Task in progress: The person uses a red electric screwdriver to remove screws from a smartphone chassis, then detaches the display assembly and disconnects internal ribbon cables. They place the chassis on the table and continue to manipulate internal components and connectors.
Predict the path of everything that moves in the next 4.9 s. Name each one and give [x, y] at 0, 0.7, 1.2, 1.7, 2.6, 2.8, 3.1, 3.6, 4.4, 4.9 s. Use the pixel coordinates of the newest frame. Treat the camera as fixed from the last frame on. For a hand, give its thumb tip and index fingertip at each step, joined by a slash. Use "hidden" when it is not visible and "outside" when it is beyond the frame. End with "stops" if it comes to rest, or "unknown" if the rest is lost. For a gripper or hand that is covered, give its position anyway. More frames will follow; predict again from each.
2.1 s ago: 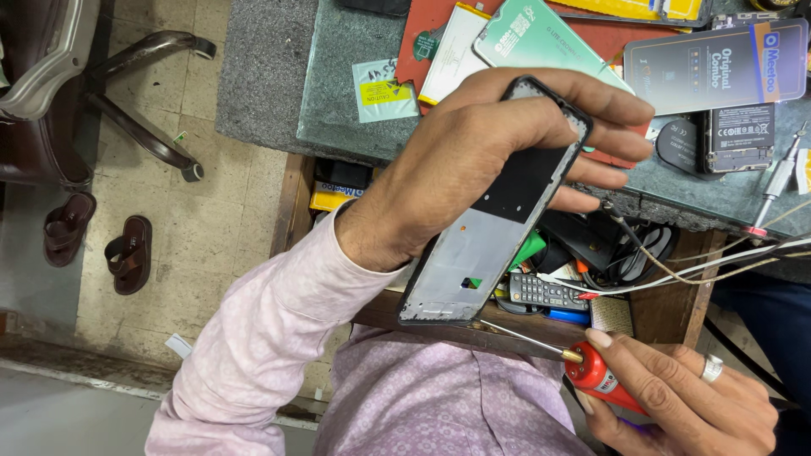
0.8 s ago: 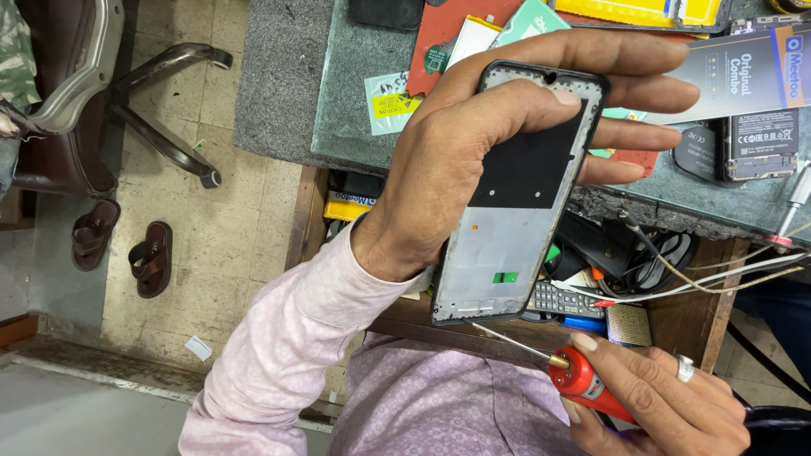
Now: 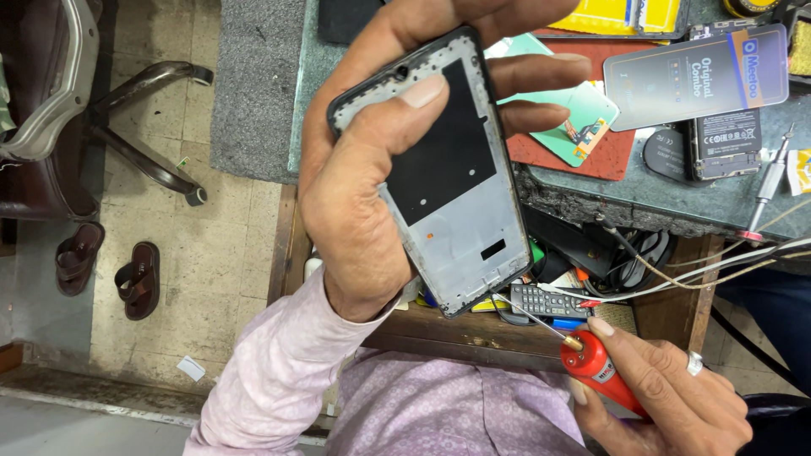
smartphone chassis frame: [441, 187] [433, 180] [429, 178] [420, 172] [406, 192] [408, 192] [409, 195] [385, 194] [456, 231] [481, 246]
red electric screwdriver: [598, 367] [604, 358] [583, 364] [560, 370] [555, 364] [551, 362] [546, 361] [556, 364] [530, 356] [523, 357]
left hand: [419, 91]/[486, 11] [403, 111]/[458, 5] [400, 119]/[443, 46] [339, 110]/[359, 0] [231, 162]/[297, 75] [220, 163]/[302, 89] [194, 175]/[298, 107] [146, 191]/[284, 139] [260, 242]/[403, 190] [286, 288]/[444, 210]
right hand: [577, 364]/[605, 315] [577, 354]/[610, 303] [560, 364]/[588, 314] [543, 368]/[565, 319] [536, 361]/[563, 310] [531, 361]/[561, 309] [525, 360]/[556, 306] [536, 359]/[564, 308] [512, 361]/[533, 298] [507, 361]/[522, 297]

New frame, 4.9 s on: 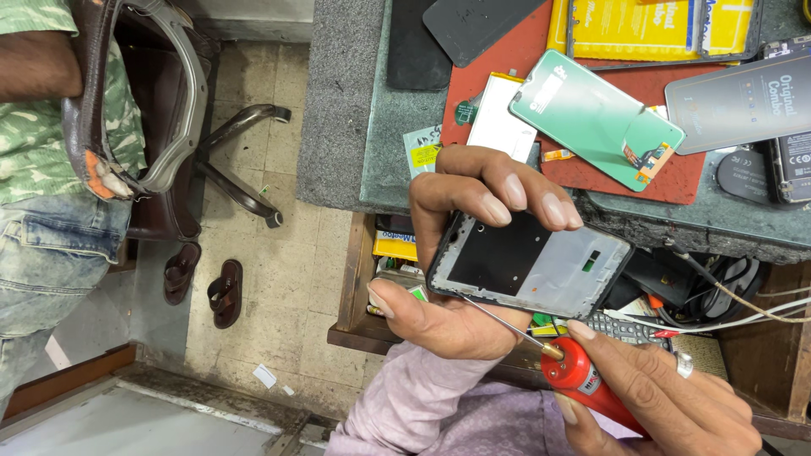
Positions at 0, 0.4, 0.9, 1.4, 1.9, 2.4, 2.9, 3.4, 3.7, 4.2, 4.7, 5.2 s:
smartphone chassis frame: [532, 262] [541, 263] [545, 259] [509, 386] [523, 397] [522, 392] [524, 395] [523, 395] [528, 394] stops
red electric screwdriver: [583, 380] [581, 377] [580, 373] [671, 405] [683, 402] [683, 394] [683, 398] [679, 396] [677, 394] [684, 398] [696, 407] [699, 409]
left hand: [358, 294]/[497, 228] [384, 289]/[510, 226] [392, 246]/[515, 229] [488, 239]/[566, 317] [524, 258]/[585, 356] [528, 256]/[576, 358] [534, 260]/[567, 360] [537, 260]/[556, 358] [539, 259]/[562, 359] [529, 256]/[568, 360] [528, 260]/[591, 357] [519, 257]/[611, 358]
right hand: [566, 384]/[581, 318] [568, 388]/[579, 318] [565, 384]/[583, 315] [651, 410]/[669, 347] [663, 410]/[675, 345] [666, 404]/[677, 341] [664, 407]/[676, 344] [660, 406]/[673, 342] [663, 406]/[677, 339] [665, 409]/[681, 342] [679, 416]/[697, 352] [685, 419]/[700, 354]

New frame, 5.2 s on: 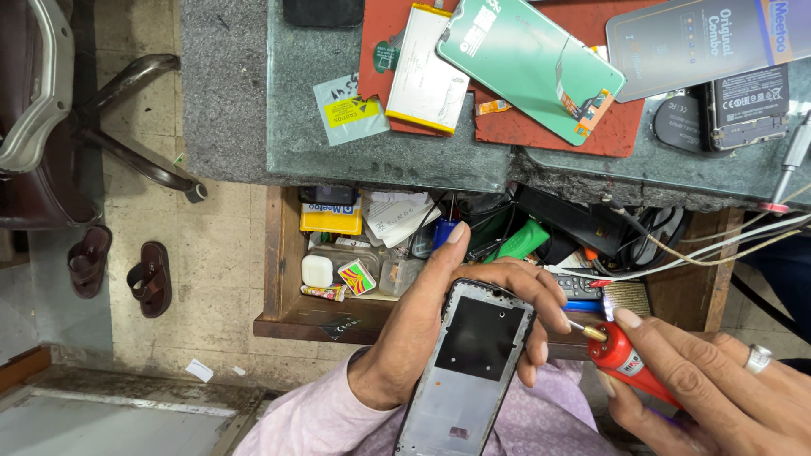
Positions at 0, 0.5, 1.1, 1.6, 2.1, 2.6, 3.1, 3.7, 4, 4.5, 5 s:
smartphone chassis frame: [466, 374] [464, 374] [464, 372] [440, 360] [278, 377] [244, 394] [251, 419] [259, 414] [263, 414] [274, 408] [282, 406]
red electric screwdriver: [629, 362] [630, 362] [635, 361] [535, 306] [319, 290] [276, 313] [279, 348] [284, 346] [289, 349] [311, 344] [323, 342]
black smartphone: [329, 195] [329, 195] [329, 195] [329, 195] [329, 195] [335, 190] [353, 203] [346, 218] [350, 206] [351, 202] [345, 192]
left hand: [452, 225]/[549, 329] [453, 223]/[535, 340] [455, 221]/[532, 342] [410, 238]/[521, 282] [160, 308]/[257, 287] [82, 366]/[191, 322] [92, 399]/[208, 359] [113, 390]/[222, 354] [125, 385]/[233, 354] [142, 370]/[250, 341] [157, 364]/[267, 335]
right hand: [615, 371]/[631, 311] [611, 365]/[628, 303] [615, 366]/[633, 304] [522, 309]/[538, 263] [352, 223]/[390, 203] [325, 206]/[366, 168] [367, 226]/[383, 161] [345, 249]/[390, 174] [348, 228]/[391, 178] [343, 223]/[390, 181] [328, 213]/[378, 175]

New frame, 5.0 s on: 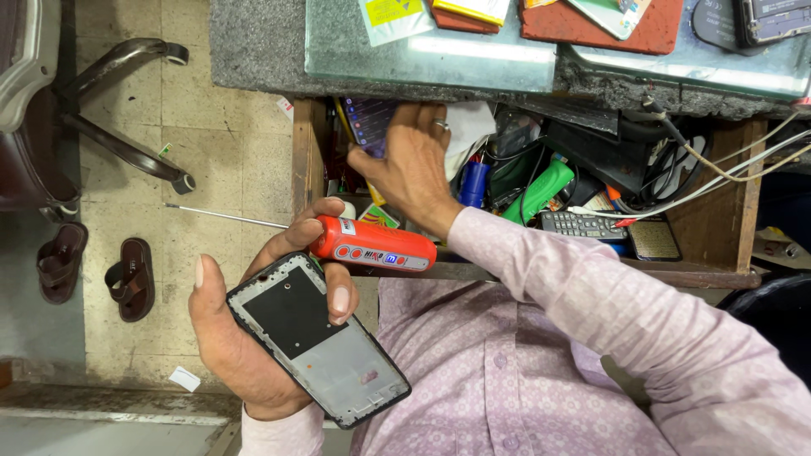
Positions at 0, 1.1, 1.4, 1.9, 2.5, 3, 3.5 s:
smartphone chassis frame: [318, 339] [342, 274] [423, 241] [475, 79] outside outside outside
red electric screwdriver: [373, 244] [396, 187] [483, 182] [620, 208] [596, 226] [625, 237] [626, 284]
black smartphone: [370, 125] [352, 144] stops
left hand: [190, 264]/[313, 233] [210, 152]/[353, 127] [343, 95]/[479, 107] outside outside [608, 105]/[659, 56] [503, 241]/[509, 220]
right hand: [350, 151]/[401, 112] [395, 187]/[382, 99] [546, 142]/[491, 143] [646, 189]/[636, 158] [625, 206]/[618, 180] [642, 228]/[648, 167] [652, 305]/[631, 232]

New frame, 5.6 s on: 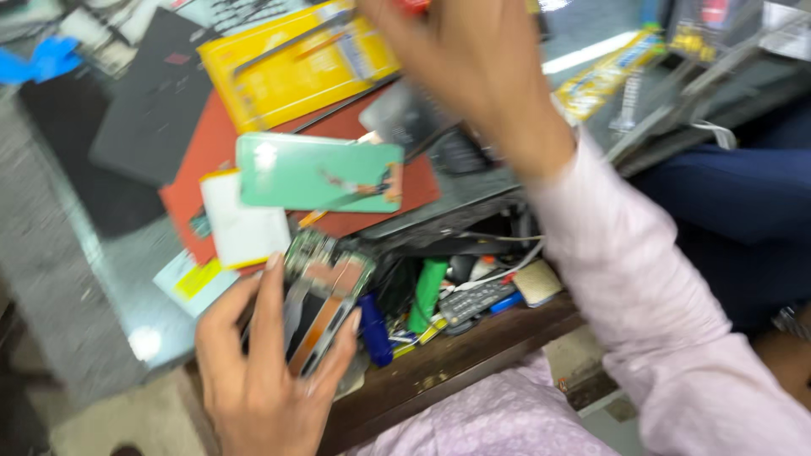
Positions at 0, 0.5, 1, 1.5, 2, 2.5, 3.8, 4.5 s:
smartphone chassis frame: [317, 304] [361, 335] [398, 360] [429, 311] [411, 297] [409, 291] [447, 320] [444, 327]

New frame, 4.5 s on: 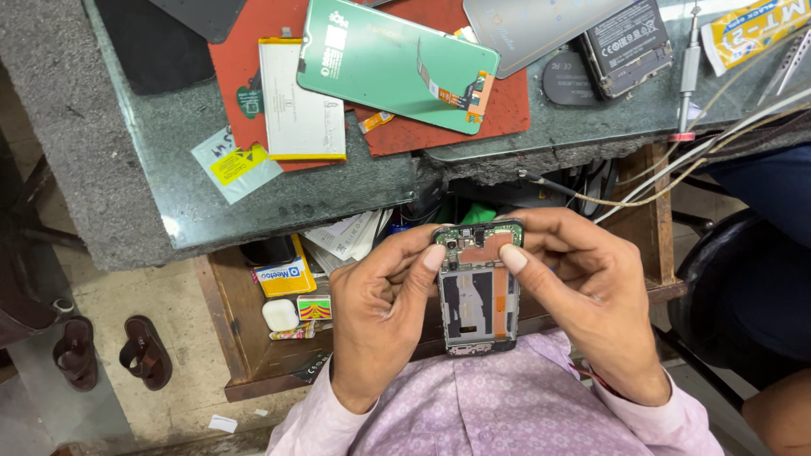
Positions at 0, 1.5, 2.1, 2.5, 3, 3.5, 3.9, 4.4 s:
smartphone chassis frame: [479, 289] [461, 287] [460, 291] [459, 296] [457, 291] [411, 258] [341, 270] [318, 263]
green-backed display assembly: [398, 65] [398, 65] [398, 65] [398, 65] [398, 65] [398, 65] [385, 57] [462, 19]
left hand: [440, 253]/[444, 231] [462, 258]/[447, 198] [460, 244]/[456, 227] [458, 242]/[451, 235] [428, 254]/[400, 198] [441, 297]/[394, 206] [279, 266]/[333, 194] [258, 274]/[284, 177]
right hand: [512, 257]/[503, 220] [507, 276]/[496, 240] [503, 283]/[497, 259] [500, 281]/[494, 258] [496, 266]/[491, 243] [513, 183]/[490, 173] [400, 86]/[410, 8] [472, 49]/[515, 6]

